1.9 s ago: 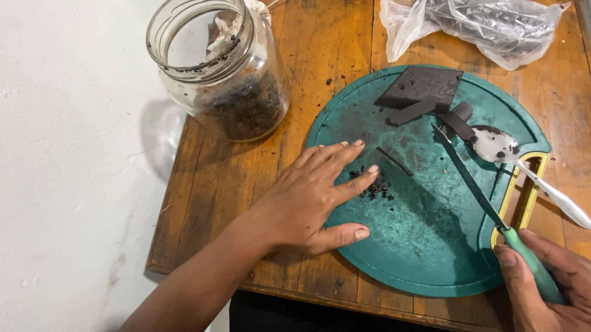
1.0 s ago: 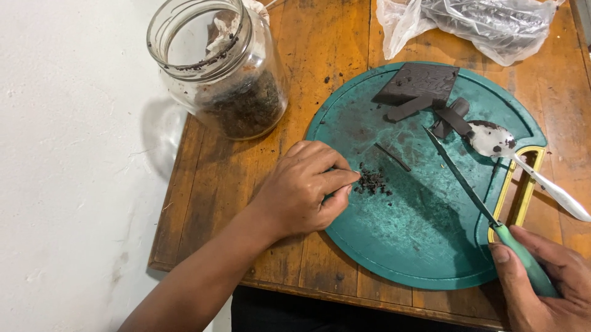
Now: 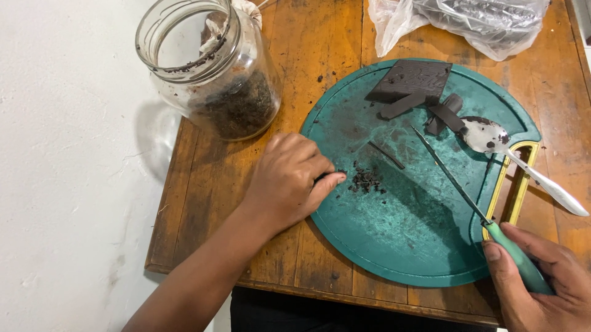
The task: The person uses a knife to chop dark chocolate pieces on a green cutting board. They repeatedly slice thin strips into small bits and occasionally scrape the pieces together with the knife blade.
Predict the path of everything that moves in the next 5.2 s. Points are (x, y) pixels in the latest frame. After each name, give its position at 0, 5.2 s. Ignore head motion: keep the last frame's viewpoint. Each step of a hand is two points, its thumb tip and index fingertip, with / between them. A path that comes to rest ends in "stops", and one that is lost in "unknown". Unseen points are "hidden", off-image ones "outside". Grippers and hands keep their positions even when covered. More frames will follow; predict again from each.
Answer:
left hand: (343, 179)/(328, 175) (411, 180)/(412, 176)

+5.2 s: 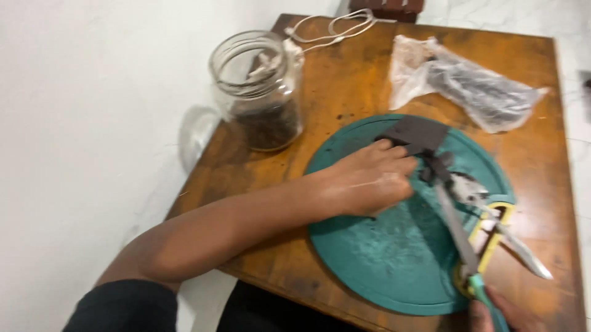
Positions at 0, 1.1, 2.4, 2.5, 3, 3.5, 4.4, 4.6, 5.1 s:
knife with mint green handle: hidden (382, 265) (379, 263) (379, 272) (367, 243) (360, 229) (355, 232) (354, 217) (352, 217)
left hand: (399, 196)/(400, 192) (324, 150)/(319, 156) (340, 197)/(334, 193) (339, 196)/(331, 194) (331, 199)/(336, 192) (330, 196)/(330, 193) (324, 201)/(324, 196) (324, 199)/(327, 195) (329, 192)/(330, 192)

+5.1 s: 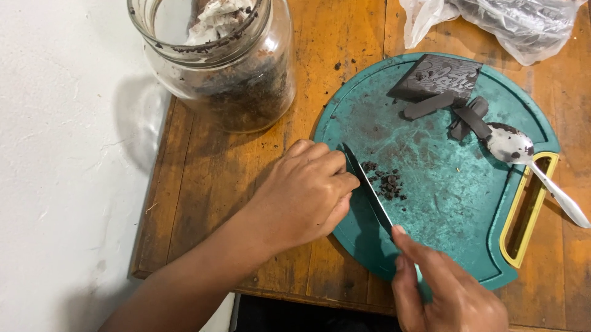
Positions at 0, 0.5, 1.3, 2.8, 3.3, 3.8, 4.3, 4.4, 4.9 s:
knife with mint green handle: (385, 221) (384, 222) (383, 226) (388, 219) (371, 222) (376, 222) (377, 223) (379, 224) (381, 215)
left hand: (348, 193)/(347, 191) (347, 194)/(348, 191) (345, 187)/(342, 187) (343, 185)/(331, 182) (337, 190)/(330, 185) (346, 187)/(338, 183) (345, 182)/(339, 184) (346, 182)/(340, 185) (345, 184)/(333, 183)
right hand: (403, 262)/(395, 230) (400, 259)/(392, 229) (399, 258)/(392, 229) (404, 249)/(400, 221) (389, 256)/(381, 228) (394, 255)/(388, 228) (391, 256)/(389, 229) (393, 256)/(390, 230) (395, 249)/(392, 220)

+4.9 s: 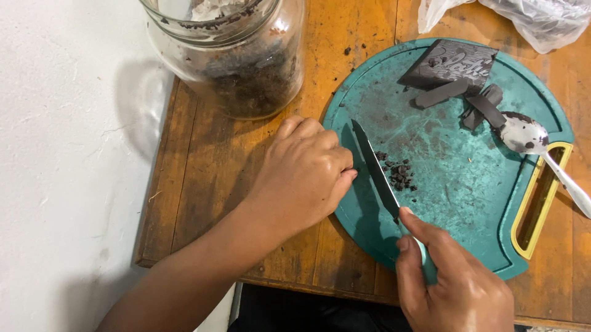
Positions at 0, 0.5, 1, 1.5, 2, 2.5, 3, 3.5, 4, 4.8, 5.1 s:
knife with mint green handle: (392, 205) (393, 204) (464, 221) (443, 229) (455, 224) (435, 218) (453, 223) (460, 226) (465, 228) (478, 233) (474, 245)
left hand: (356, 174)/(344, 172) (357, 169)/(346, 171) (370, 170)/(371, 161) (371, 180)/(382, 172) (393, 196)/(411, 161) (386, 189)/(424, 143) (417, 172)/(421, 153) (429, 196)/(426, 153) (410, 182)/(411, 171) (404, 188)/(398, 181) (404, 188)/(405, 171)
right hand: (407, 240)/(404, 211) (408, 239)/(406, 211) (471, 251)/(479, 229) (452, 260)/(456, 239) (471, 254)/(473, 237) (467, 259)/(462, 232) (471, 256)/(476, 236) (478, 260)/(482, 240) (481, 262)/(488, 240) (495, 268)/(497, 251) (492, 280)/(493, 263)

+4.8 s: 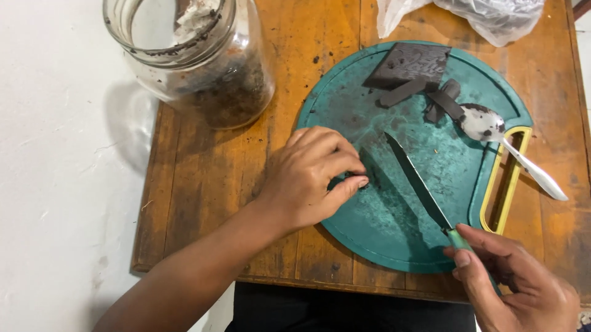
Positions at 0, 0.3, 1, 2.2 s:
knife with mint green handle: (440, 219) (437, 230) (426, 238) (443, 221)
pile of chopped chocolate bits: hidden hidden (356, 172) (389, 153)
left hand: (366, 181)/(361, 175) (365, 181)/(367, 165) (336, 158)/(339, 152) (372, 170)/(373, 155)
right hand: (455, 249)/(459, 234) (452, 260)/(455, 246) (433, 272)/(437, 249) (461, 248)/(463, 234)

